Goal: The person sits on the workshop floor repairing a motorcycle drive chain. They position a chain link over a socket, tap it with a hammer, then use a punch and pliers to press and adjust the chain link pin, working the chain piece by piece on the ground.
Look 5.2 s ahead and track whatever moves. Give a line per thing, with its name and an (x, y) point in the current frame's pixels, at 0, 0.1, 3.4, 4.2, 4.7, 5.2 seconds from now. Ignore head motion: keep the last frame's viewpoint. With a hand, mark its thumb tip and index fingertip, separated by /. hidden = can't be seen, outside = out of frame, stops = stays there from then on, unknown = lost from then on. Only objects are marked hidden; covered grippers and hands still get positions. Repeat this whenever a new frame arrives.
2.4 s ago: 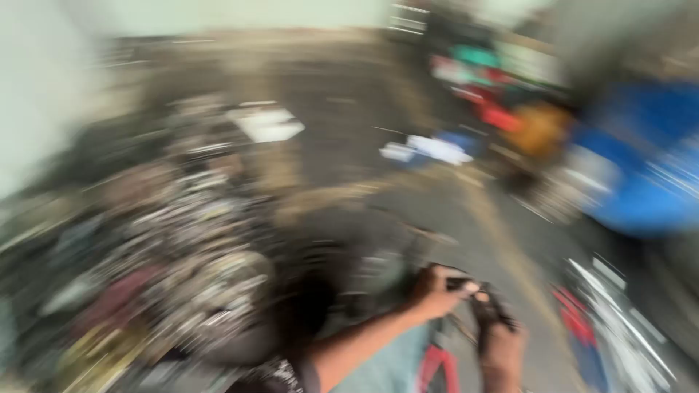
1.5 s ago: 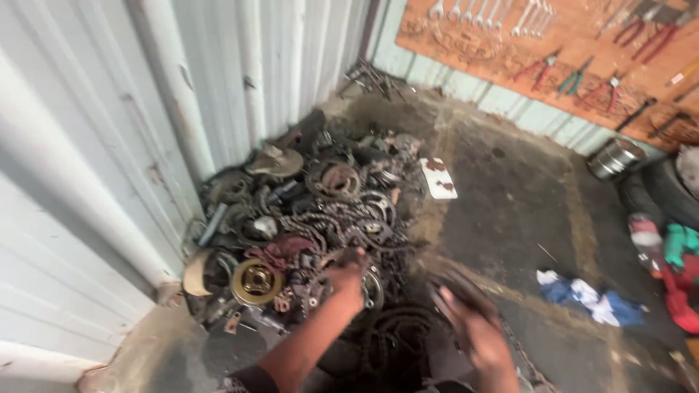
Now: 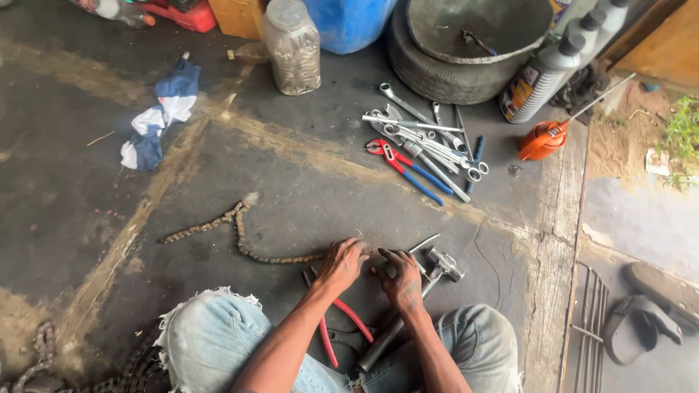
rusty drive chain: (247, 252) (247, 251) (252, 274) stops
left hand: (365, 257)/(362, 246) (367, 256)/(365, 247) outside outside unknown

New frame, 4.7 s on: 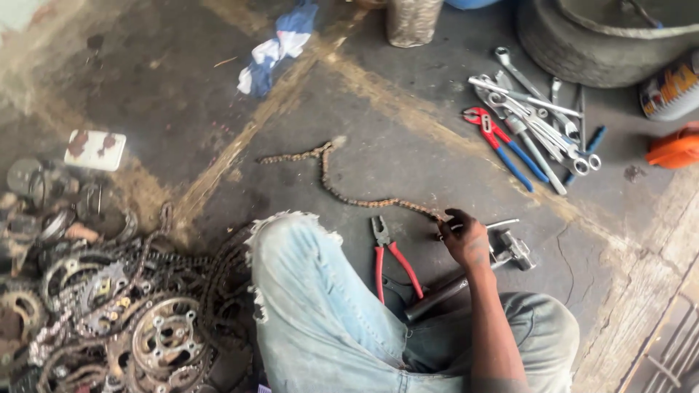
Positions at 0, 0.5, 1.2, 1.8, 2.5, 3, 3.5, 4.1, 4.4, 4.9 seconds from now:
rusty drive chain: (332, 192) (332, 192) (330, 180) (329, 181) (323, 182) stops
small steel socket: (440, 236) (440, 236) (436, 214) (433, 219) (429, 226) stops
right hand: (440, 222)/(446, 211) (444, 215)/(451, 206) (439, 218)/(440, 210) (432, 226)/(434, 217) (427, 204)/(435, 191) (433, 203)/(432, 196) (421, 210)/(420, 199) (431, 198)/(433, 188) stops

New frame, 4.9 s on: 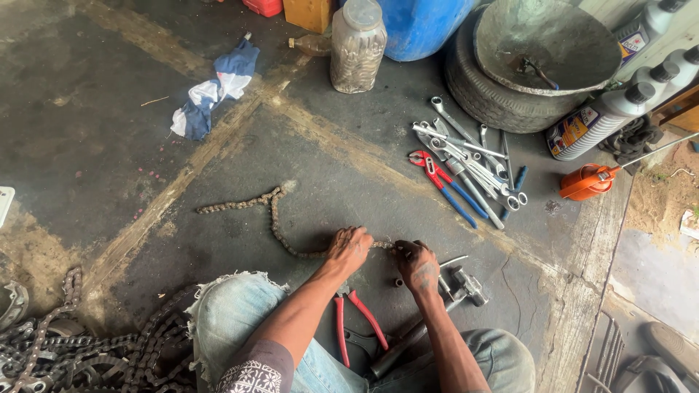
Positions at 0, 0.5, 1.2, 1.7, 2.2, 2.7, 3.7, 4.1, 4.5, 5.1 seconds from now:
rusty drive chain: (280, 239) (278, 237) (280, 238) (284, 236) (284, 236) (284, 236) (284, 236) (292, 249) (287, 237) (288, 239)
metal-handled hammer: (418, 329) (418, 329) (418, 329) (418, 329) (418, 329) (435, 311) (482, 299) (494, 291) (456, 291) (439, 288)
red-handled pliers: (349, 308) (349, 308) (349, 308) (357, 311) (345, 323) (342, 333) stops
left hand: (365, 244)/(364, 243) (365, 247)/(362, 244) (376, 253)/(376, 241) (362, 301)/(361, 278) (350, 300)/(345, 279) (396, 339)/(391, 316) unknown
right hand: (395, 251)/(397, 244) (395, 251)/(398, 244) (446, 289)/(456, 301) (407, 279)/(403, 265) (438, 260)/(437, 251) (442, 270)/(444, 285) (499, 247)/(471, 244) (457, 248)/(472, 239) (413, 255)/(426, 241) (400, 257)/(405, 237)

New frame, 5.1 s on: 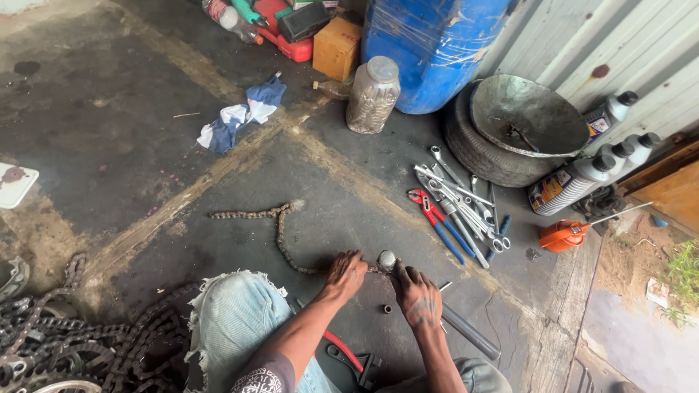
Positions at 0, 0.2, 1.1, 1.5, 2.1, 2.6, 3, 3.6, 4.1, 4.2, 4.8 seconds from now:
right hand: (391, 278)/(397, 260) (391, 279)/(397, 261) (392, 279)/(397, 262) (395, 278)/(399, 262) (395, 278)/(397, 263) (394, 279)/(397, 262) (394, 279)/(396, 263) (406, 274)/(412, 259) (400, 279)/(402, 260) (399, 280)/(401, 261) (407, 277)/(410, 262)

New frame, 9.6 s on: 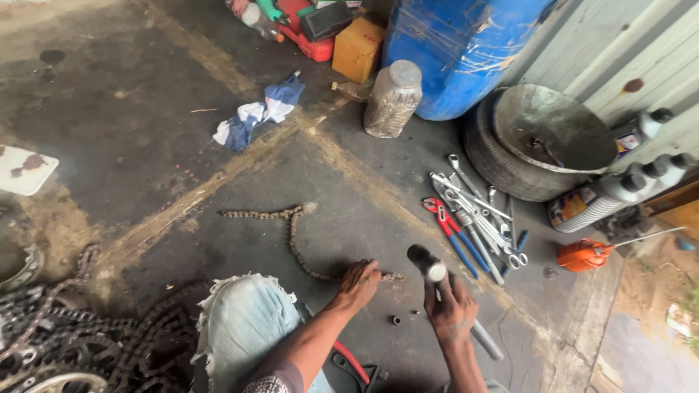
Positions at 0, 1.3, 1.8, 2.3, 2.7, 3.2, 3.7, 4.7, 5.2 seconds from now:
rusty drive chain: (297, 257) (299, 254) (290, 263) (298, 248) (297, 250) (296, 237) (293, 246) stops
metal-handled hammer: (460, 308) (445, 312) (443, 320) (440, 309) (448, 311) (447, 302) (450, 309) (444, 311) (443, 312)
left hand: (374, 274)/(373, 275) (374, 274)/(373, 272) (368, 254)/(367, 250) (373, 267)/(372, 259) (370, 270)/(371, 265) (369, 261)/(370, 260) (372, 271)/(371, 272) stops
right hand: (428, 277)/(435, 267) (409, 285)/(413, 268) (410, 283)/(414, 260) (405, 281)/(411, 264) (414, 280)/(420, 265) (412, 280)/(416, 262) (418, 275)/(427, 263) (410, 282)/(419, 264) (409, 283)/(416, 267)

